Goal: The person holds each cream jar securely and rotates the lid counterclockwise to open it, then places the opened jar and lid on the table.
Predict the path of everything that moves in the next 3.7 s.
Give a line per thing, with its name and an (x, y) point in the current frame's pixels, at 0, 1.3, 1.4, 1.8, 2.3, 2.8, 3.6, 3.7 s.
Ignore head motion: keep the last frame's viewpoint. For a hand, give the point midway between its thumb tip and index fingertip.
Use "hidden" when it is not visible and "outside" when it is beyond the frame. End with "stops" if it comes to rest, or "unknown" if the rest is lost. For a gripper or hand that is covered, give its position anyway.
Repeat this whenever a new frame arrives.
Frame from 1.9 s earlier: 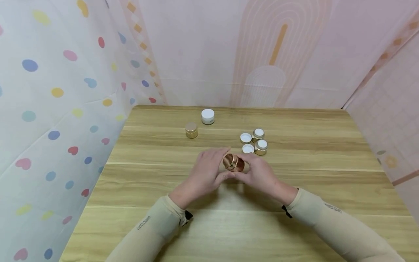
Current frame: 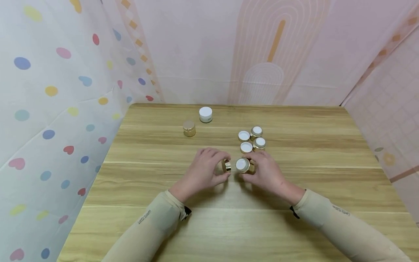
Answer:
gold cream jar: (244, 166) (263, 156) stops
gold jar lid: (227, 166) (250, 160) stops
left hand: (220, 166) (239, 162) (239, 162) (236, 162) (198, 153) (173, 135) (182, 129) (182, 129)
right hand: (232, 166) (249, 160) (249, 159) (252, 151) (220, 166) (218, 171) stops

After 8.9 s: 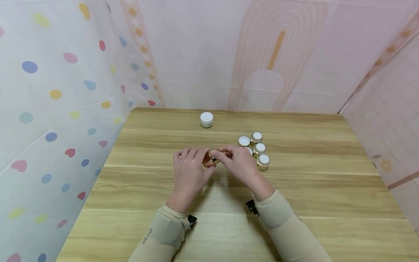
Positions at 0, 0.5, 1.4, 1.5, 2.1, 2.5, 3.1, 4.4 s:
gold cream jar: (208, 160) (207, 160) (208, 162) (208, 162) (208, 163) (204, 161) (194, 154) (199, 154)
left hand: (202, 157) (201, 157) (202, 159) (203, 159) (203, 161) (199, 160) (188, 154) (185, 132)

